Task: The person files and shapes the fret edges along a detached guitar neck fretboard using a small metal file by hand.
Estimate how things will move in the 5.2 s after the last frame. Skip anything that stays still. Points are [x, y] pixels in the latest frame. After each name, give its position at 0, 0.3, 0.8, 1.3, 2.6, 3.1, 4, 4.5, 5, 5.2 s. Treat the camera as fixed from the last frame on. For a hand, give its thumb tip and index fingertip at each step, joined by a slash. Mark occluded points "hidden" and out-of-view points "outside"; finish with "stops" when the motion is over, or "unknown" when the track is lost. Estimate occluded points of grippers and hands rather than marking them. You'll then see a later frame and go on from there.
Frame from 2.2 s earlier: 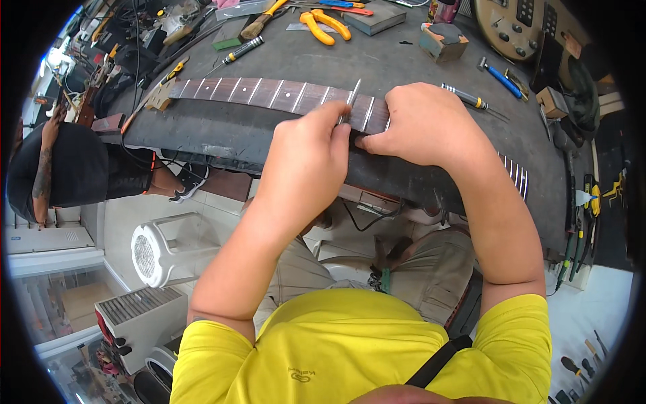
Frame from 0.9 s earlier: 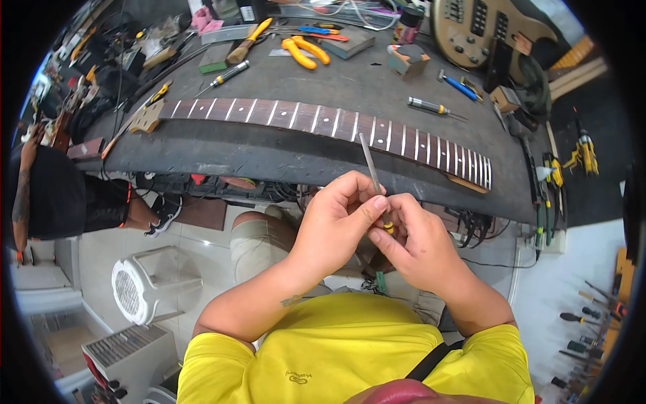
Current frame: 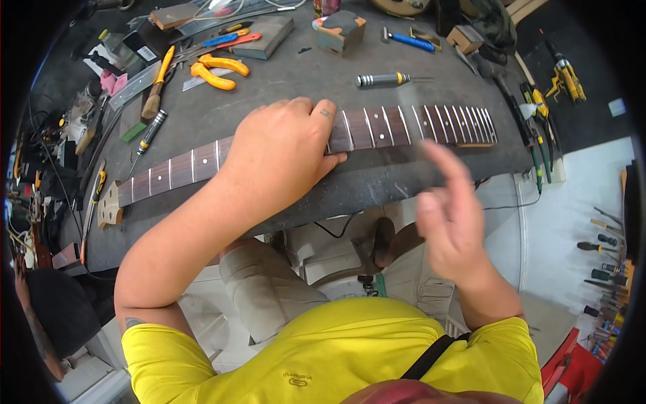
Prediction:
small metal file with yellow-black handle: [426, 141] [456, 246] [443, 200] [426, 186] [381, 159] [380, 154] [381, 167] [379, 147] [377, 151] [381, 157]
detached guitar neck with dark fretboard: [303, 137] [312, 131] [329, 130] [322, 128] stops
left hand: [328, 154]/[316, 118] [335, 147]/[324, 113] [358, 146]/[342, 112] [362, 147]/[344, 113] [351, 148]/[345, 113] [353, 150]/[345, 110] stops
right hand: [427, 195]/[434, 146] [444, 247]/[435, 243] [438, 233]/[441, 204] [439, 208]/[424, 180] [386, 206]/[388, 159] [386, 199]/[386, 149] [391, 207]/[386, 156] [389, 200]/[385, 149] [388, 200]/[382, 150] [391, 204]/[388, 153]

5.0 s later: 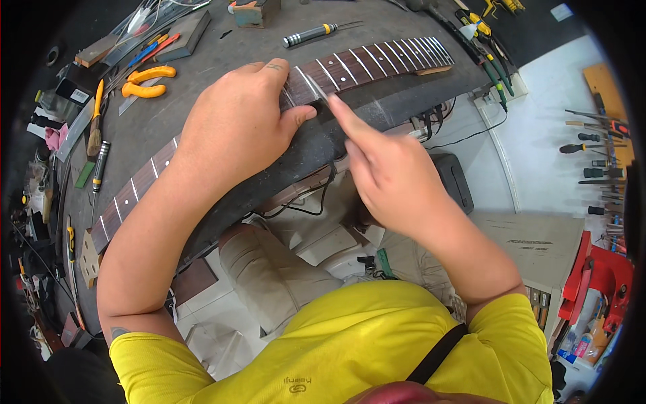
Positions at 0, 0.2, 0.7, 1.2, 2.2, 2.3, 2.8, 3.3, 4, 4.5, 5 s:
small metal file with yellow-black handle: [327, 102] [333, 106] [324, 92] [322, 90] [318, 78] [314, 78] [322, 94] [309, 71] [310, 70] [312, 78] [328, 99]
right hand: [354, 148]/[331, 99] [359, 151]/[338, 99] [349, 136]/[327, 89] [346, 125]/[328, 86] [342, 114]/[321, 74] [342, 115]/[321, 76] [346, 128]/[329, 91] [331, 102]/[314, 69] [331, 103]/[317, 71] [340, 111]/[320, 75] [354, 126]/[333, 89]

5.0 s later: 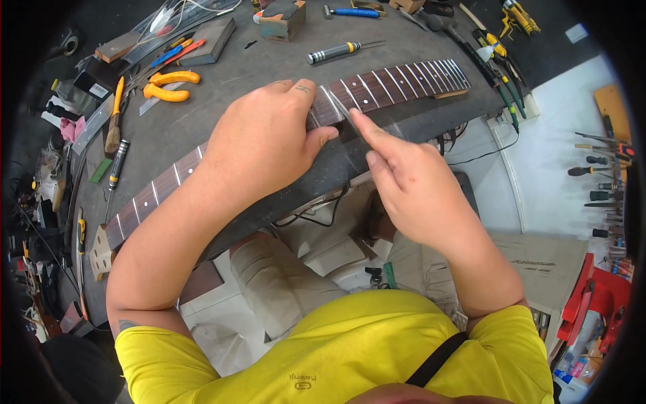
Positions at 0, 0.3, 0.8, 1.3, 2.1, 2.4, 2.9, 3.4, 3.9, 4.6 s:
small metal file with yellow-black handle: [349, 119] [343, 112] [357, 125] [351, 116] [354, 139] [357, 138] [352, 138] [346, 133] [343, 148] [344, 151]
left hand: [322, 131]/[309, 90] [321, 131]/[307, 91] [325, 131]/[309, 94] [325, 128]/[309, 92] [326, 128]/[308, 94] [324, 128]/[307, 96] [324, 128]/[305, 94] [309, 133]/[299, 91] [309, 132]/[299, 90] [310, 131]/[292, 63]
right hand: [372, 147]/[354, 109] [367, 149]/[349, 110] [375, 162]/[360, 117] [371, 158]/[357, 114] [373, 174]/[361, 127] [371, 178]/[360, 134] [369, 174]/[356, 129] [364, 169]/[350, 127] [361, 183]/[344, 138] [362, 184]/[344, 141]

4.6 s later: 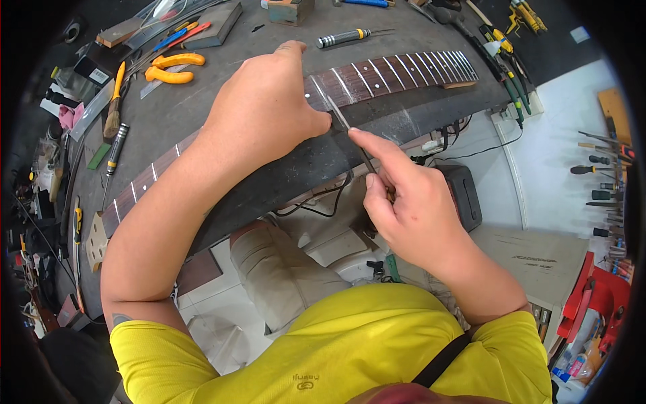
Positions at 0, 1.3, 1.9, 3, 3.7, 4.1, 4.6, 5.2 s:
small metal file with yellow-black handle: [352, 135] [344, 124] [337, 109] [363, 113] [353, 97] [353, 95] [359, 112] [345, 85]
right hand: [370, 169]/[353, 125] [369, 165]/[349, 119] [363, 149]/[344, 106] [382, 151]/[369, 111] [373, 132]/[359, 93] [370, 129]/[354, 90] [376, 145]/[367, 117] [365, 114]/[354, 90]

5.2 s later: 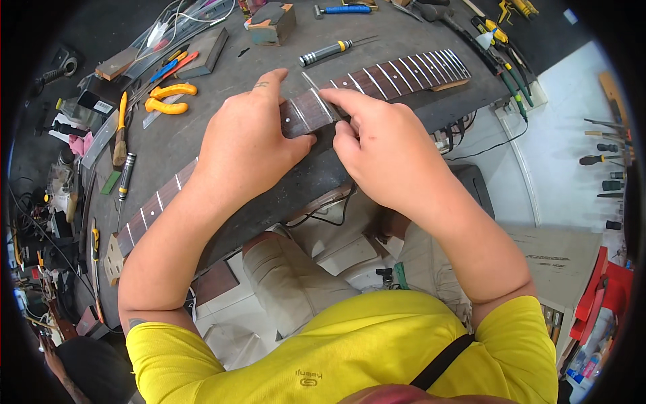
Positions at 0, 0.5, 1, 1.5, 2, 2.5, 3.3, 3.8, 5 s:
small metal file with yellow-black handle: [326, 103] [338, 123] [362, 123] [362, 125] [365, 123] [370, 132] [375, 138] [369, 132] [364, 121]
detached guitar neck with dark fretboard: [276, 121] [273, 122] [294, 112] stops
left hand: [300, 138]/[281, 74] [297, 137]/[281, 73] [329, 123]/[308, 89] stops
right hand: [348, 130]/[337, 107] [360, 157]/[342, 120] [378, 159]/[366, 123] [383, 160]/[366, 120] [388, 159]/[367, 118] [388, 170]/[375, 133] [389, 173]/[377, 137] [387, 165]/[373, 129] [380, 145]/[366, 117]

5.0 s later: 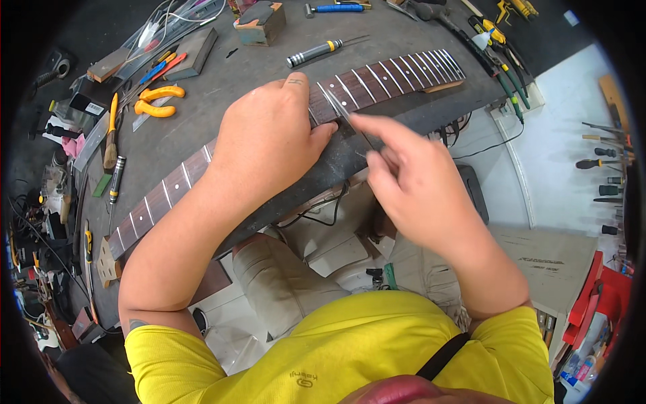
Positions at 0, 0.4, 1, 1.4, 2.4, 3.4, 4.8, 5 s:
small metal file with yellow-black handle: [353, 124] [342, 101] [338, 100] [336, 98] [361, 141] [346, 112] [344, 117] [338, 95]
right hand: [369, 149]/[355, 119] [361, 131]/[350, 108] [358, 127]/[345, 98] [361, 128]/[348, 103] [375, 169]/[362, 131] [364, 147]/[351, 110] [366, 144]/[353, 117] [356, 120]/[344, 98]

